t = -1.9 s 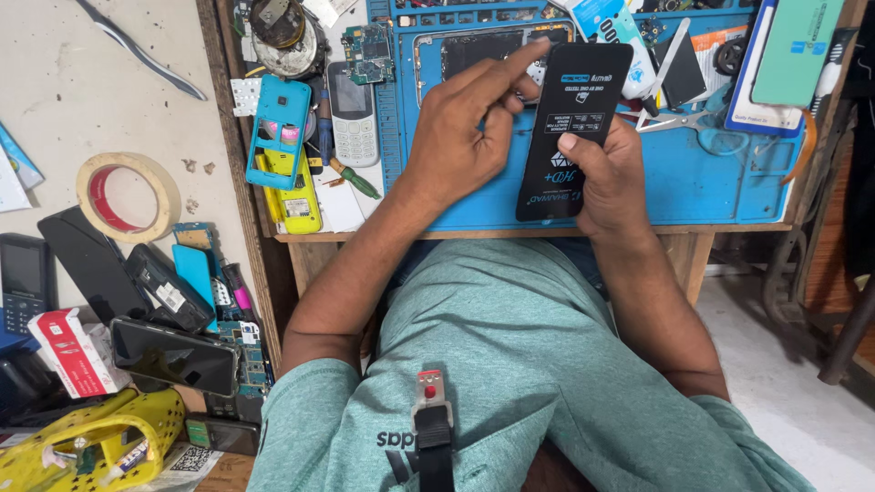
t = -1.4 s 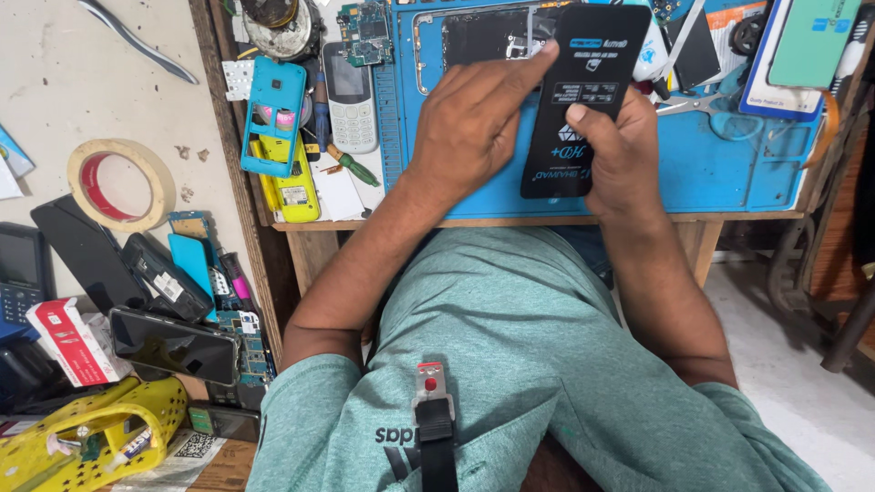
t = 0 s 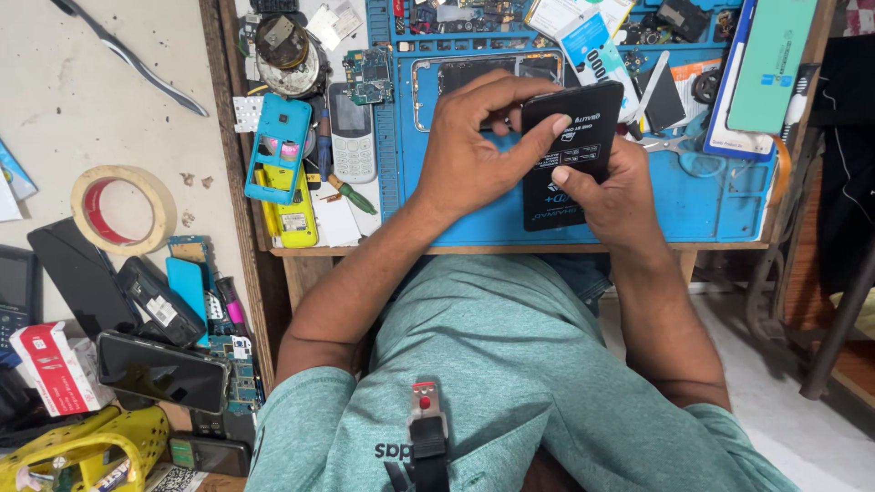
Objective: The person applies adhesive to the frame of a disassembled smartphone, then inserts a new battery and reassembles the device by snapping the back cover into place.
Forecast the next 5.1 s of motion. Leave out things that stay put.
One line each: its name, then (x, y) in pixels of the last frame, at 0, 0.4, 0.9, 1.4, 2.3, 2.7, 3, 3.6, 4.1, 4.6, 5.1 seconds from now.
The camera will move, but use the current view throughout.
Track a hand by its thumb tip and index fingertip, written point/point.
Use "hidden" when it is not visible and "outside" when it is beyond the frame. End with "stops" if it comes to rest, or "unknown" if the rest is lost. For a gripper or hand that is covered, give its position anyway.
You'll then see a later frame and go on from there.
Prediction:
smartphone with black printed screen film and exposed back: (571, 154) (558, 156) (553, 117) (605, 140) (604, 165) (598, 173) (608, 166) (623, 149) (639, 141) (642, 118) (624, 101)
left hand: (561, 126)/(557, 90) (545, 122)/(540, 95) (486, 106)/(478, 84) (532, 160)/(519, 143) (517, 170)/(528, 156) (572, 124)/(630, 88) (556, 157)/(602, 129) (528, 196)/(562, 173) (539, 209)/(555, 178) (569, 212)/(540, 128) (550, 168)/(530, 115)
right hand: (557, 171)/(558, 150) (551, 172)/(553, 158) (616, 157)/(628, 119) (673, 135)/(677, 86) (629, 142)/(622, 120) (612, 145)/(605, 115) (631, 133)/(620, 110) (650, 113)/(633, 99) (674, 100)/(648, 90) (698, 86)/(681, 63) (686, 82)/(664, 67)

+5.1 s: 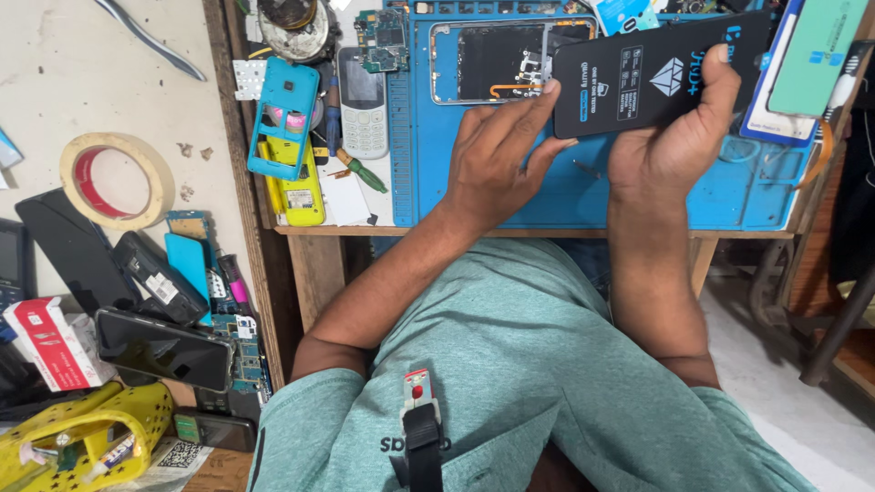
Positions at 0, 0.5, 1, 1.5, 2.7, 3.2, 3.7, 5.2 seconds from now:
smartphone with black printed screen film and exposed back: (658, 74) (655, 56) (644, 58) (625, 77) (657, 123) (622, 115) (588, 122) (607, 117)
left hand: (570, 146)/(554, 86) (575, 125)/(567, 97) (582, 120)/(528, 25) (564, 94)/(544, 35) (559, 120)/(554, 75) (529, 111)/(517, 68) (571, 63)/(576, 4) (596, 106)/(668, 75)
right hand: (727, 54)/(704, 37) (727, 36)/(702, 12) (717, 42)/(689, 17) (691, 65)/(662, 38) (706, 129)/(732, 95) (688, 115)/(697, 112) (609, 161)/(616, 142) (624, 147)/(638, 136)

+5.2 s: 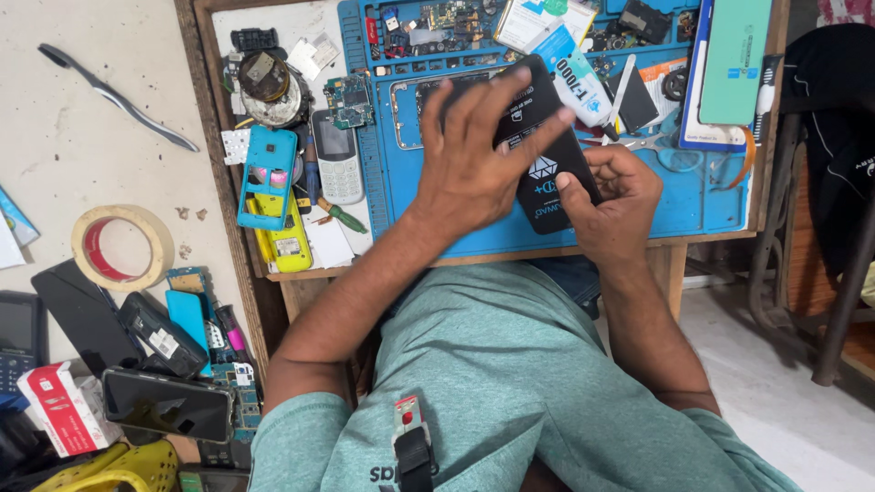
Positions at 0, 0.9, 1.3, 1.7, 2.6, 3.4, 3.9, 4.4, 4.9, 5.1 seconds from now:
smartphone with black printed screen film and exposed back: (543, 148) (560, 154) (556, 163) (545, 166) (541, 171) (514, 120) (513, 138) (507, 141) (561, 179) (539, 165)
left hand: (525, 140)/(573, 110) (503, 159)/(514, 111) (498, 166)/(493, 143) (516, 197)/(517, 107) (527, 169)/(516, 141) (445, 70)/(442, 55) (433, 128)/(427, 124) (424, 137)/(422, 85) (499, 158)/(546, 144) (487, 123)/(571, 137)
right hand: (562, 173)/(573, 162) (598, 175)/(589, 143) (592, 181)/(593, 154) (584, 186)/(589, 158) (571, 188)/(576, 164) (569, 189)/(608, 108) (580, 142)/(602, 125) (568, 180)/(582, 189) (571, 146)/(611, 132) (552, 129)/(588, 110)

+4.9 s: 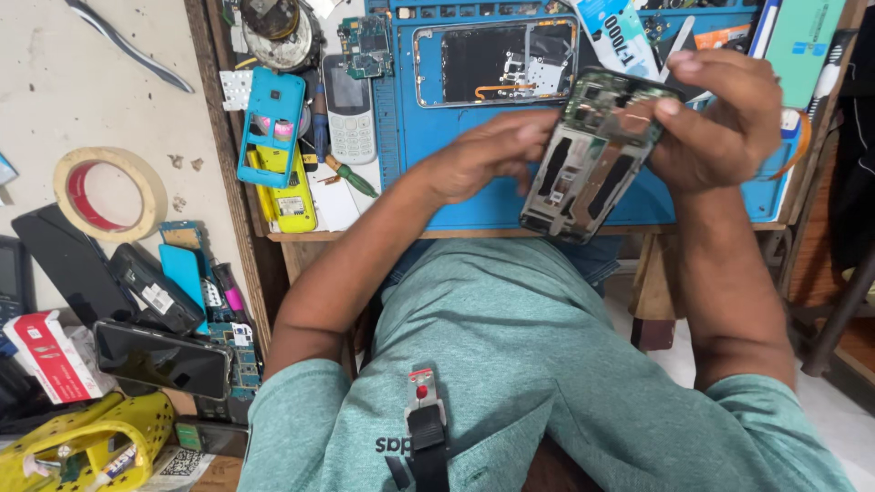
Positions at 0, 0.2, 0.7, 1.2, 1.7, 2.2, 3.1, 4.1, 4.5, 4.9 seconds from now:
smartphone with black printed screen film and exposed back: (595, 154) (572, 138) (513, 75) (518, 80) (522, 74) (524, 64) (527, 69) (525, 75) (489, 75) (502, 80)
left hand: (529, 127)/(577, 114) (518, 86)/(607, 107) (447, 47)/(543, 20) (457, 76)/(539, 29) (465, 77)/(546, 25) (471, 80)/(560, 50) (485, 86)/(537, 31) (485, 102)/(538, 28) (418, 46)/(503, 9) (433, 53)/(518, 19)
right hand: (611, 118)/(661, 105) (593, 97)/(638, 77) (534, 116)/(557, 98) (545, 111)/(547, 90) (525, 102)/(543, 73) (521, 97)/(530, 68) (530, 99)/(533, 76) (496, 133)/(524, 85) (479, 195)/(506, 128) (465, 188)/(502, 96)

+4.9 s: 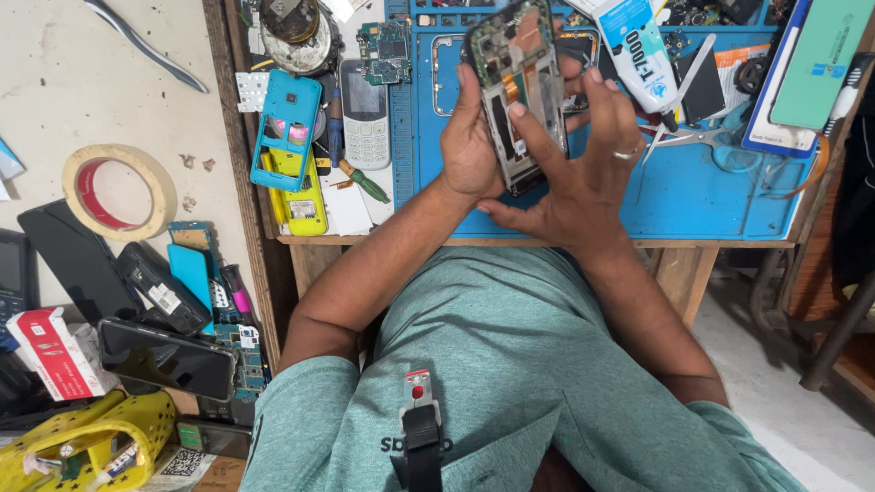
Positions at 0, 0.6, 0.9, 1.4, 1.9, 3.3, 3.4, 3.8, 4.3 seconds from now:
smartphone with black printed screen film and exposed back: (520, 96) (529, 104) (529, 105) (543, 112) (537, 111) (518, 84) (518, 90) (521, 99) (421, 94)
white and blue T-7000 glue tube: (637, 51) (637, 51) (637, 51) (637, 51) (637, 51) (637, 51) (637, 51) (639, 58) (675, 55)
left hand: (452, 65)/(539, 37) (468, 77)/(554, 60) (464, 74)/(553, 41) (485, 84)/(561, 68) (480, 88)/(569, 111) (515, 100)/(563, 64) (521, 104)/(561, 60) (495, 98)/(564, 52) (383, 99)/(443, 15)
right hand: (476, 200)/(519, 112) (476, 212)/(523, 101) (554, 145)/(582, 86) (564, 115)/(576, 103) (537, 127)/(558, 112) (495, 167)/(494, 134) (497, 182)/(494, 150) (634, 114)/(665, 87) (670, 100)/(718, 76)

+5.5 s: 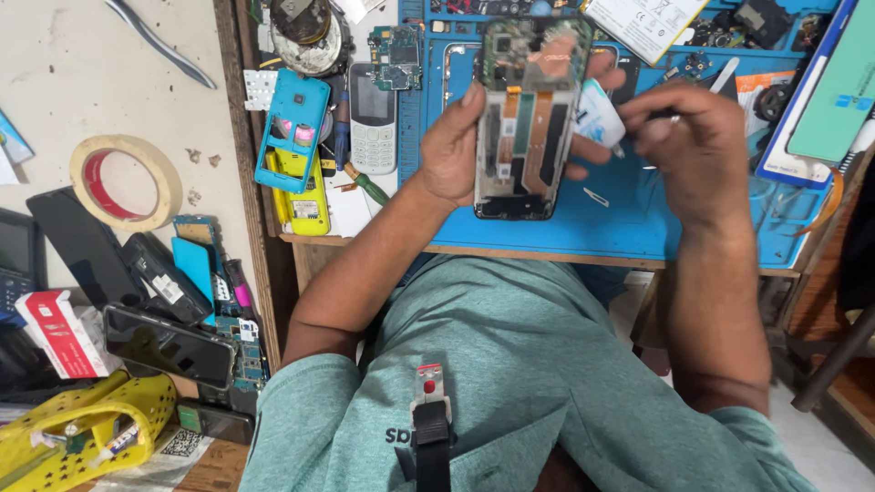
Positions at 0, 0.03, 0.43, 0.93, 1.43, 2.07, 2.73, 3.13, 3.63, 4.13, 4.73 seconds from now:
smartphone with black printed screen film and exposed back: (529, 119) (535, 123) (511, 103) (518, 104) (538, 117) (547, 121) (535, 114) (521, 110) (520, 114) (521, 114) (527, 109)
white and blue T-7000 glue tube: (596, 115) (599, 120) (768, 86) (723, 144) (597, 162) (582, 151) (567, 165) (551, 192) (553, 194) (604, 194) (603, 137)
left hand: (467, 86)/(573, 54) (471, 86)/(581, 61) (439, 69)/(552, 29) (529, 111)/(558, 43) (503, 120)/(564, 85) (506, 125)/(553, 93) (496, 117)/(576, 81) (481, 105)/(562, 59) (481, 106)/(559, 60) (481, 109)/(564, 56) (493, 114)/(561, 59)
right hand: (642, 127)/(633, 116) (626, 127)/(618, 117) (723, 114)/(703, 107) (702, 140)/(674, 116) (563, 151)/(566, 106) (551, 135)/(560, 103) (541, 149)/(543, 123) (527, 178)/(529, 157) (529, 179)/(530, 157) (577, 181)/(564, 150) (587, 117)/(594, 92)

